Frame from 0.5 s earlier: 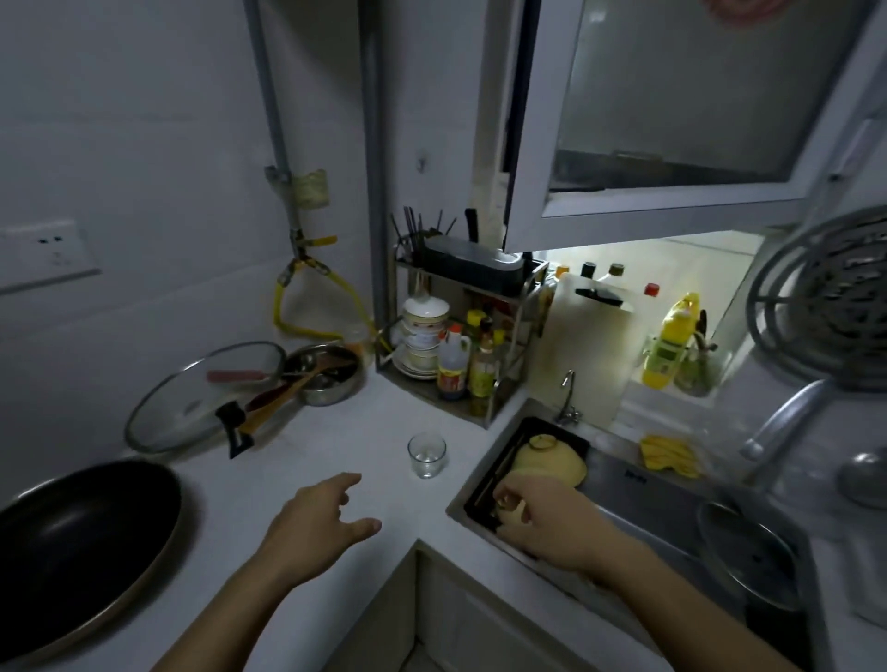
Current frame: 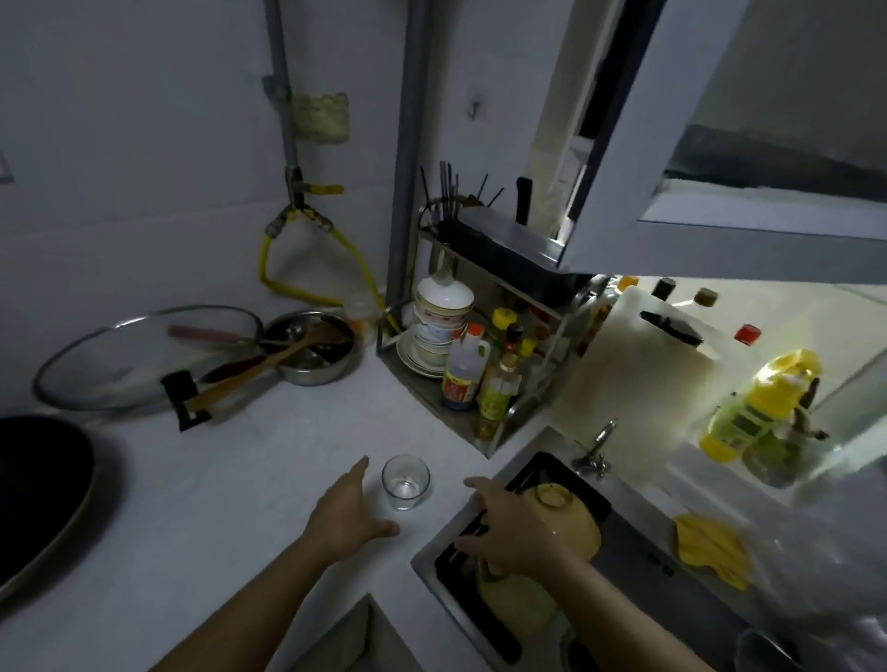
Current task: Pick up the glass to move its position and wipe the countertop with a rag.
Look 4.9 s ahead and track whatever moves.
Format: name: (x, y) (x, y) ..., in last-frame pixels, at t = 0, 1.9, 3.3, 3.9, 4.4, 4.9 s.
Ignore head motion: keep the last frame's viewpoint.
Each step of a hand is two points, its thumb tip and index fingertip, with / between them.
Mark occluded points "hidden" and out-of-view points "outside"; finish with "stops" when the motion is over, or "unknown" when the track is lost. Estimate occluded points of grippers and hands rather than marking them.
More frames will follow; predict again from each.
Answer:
clear drinking glass: (406, 481) outside hidden hidden hidden outside
yellow rag: (712, 547) (712, 547) (712, 547) hidden hidden (456, 468)
left hand: (405, 530)/(363, 456) outside unknown
right hand: (456, 539)/(465, 476) outside/(207, 645) unknown

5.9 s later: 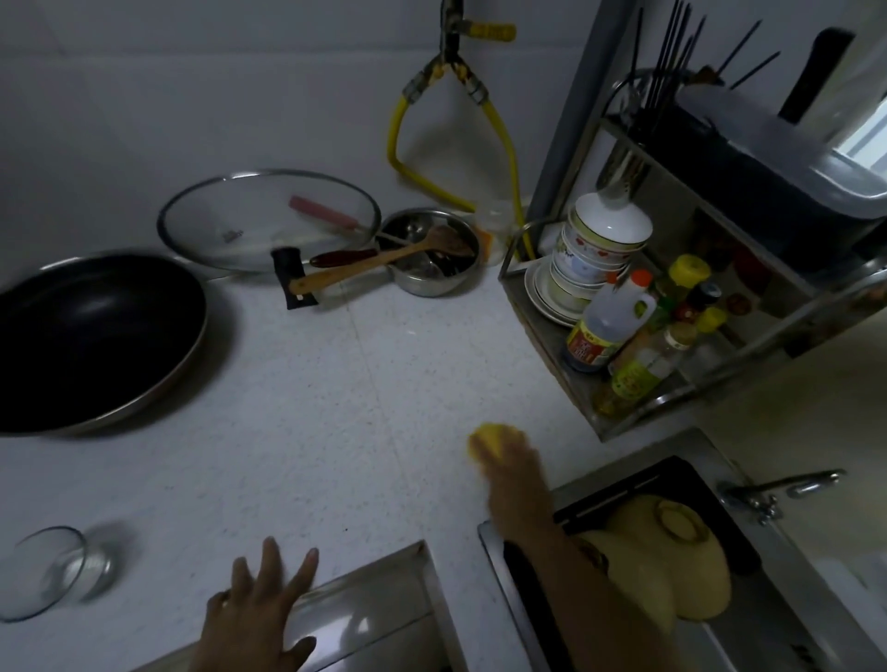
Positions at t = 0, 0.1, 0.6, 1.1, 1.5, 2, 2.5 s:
yellow rag: (495, 443) (549, 434) (408, 499) (557, 424) (486, 404) (415, 478) (500, 470)
left hand: outside/(302, 591) outside/(297, 591) (315, 635)/(315, 543) (319, 629)/(316, 542) (312, 632)/(316, 544) stops
right hand: (502, 485)/(476, 437) (545, 485)/(532, 432) (414, 550)/(381, 510) (562, 454)/(548, 421) (475, 433)/(467, 407) (442, 500)/(396, 481) (489, 555)/(483, 487)

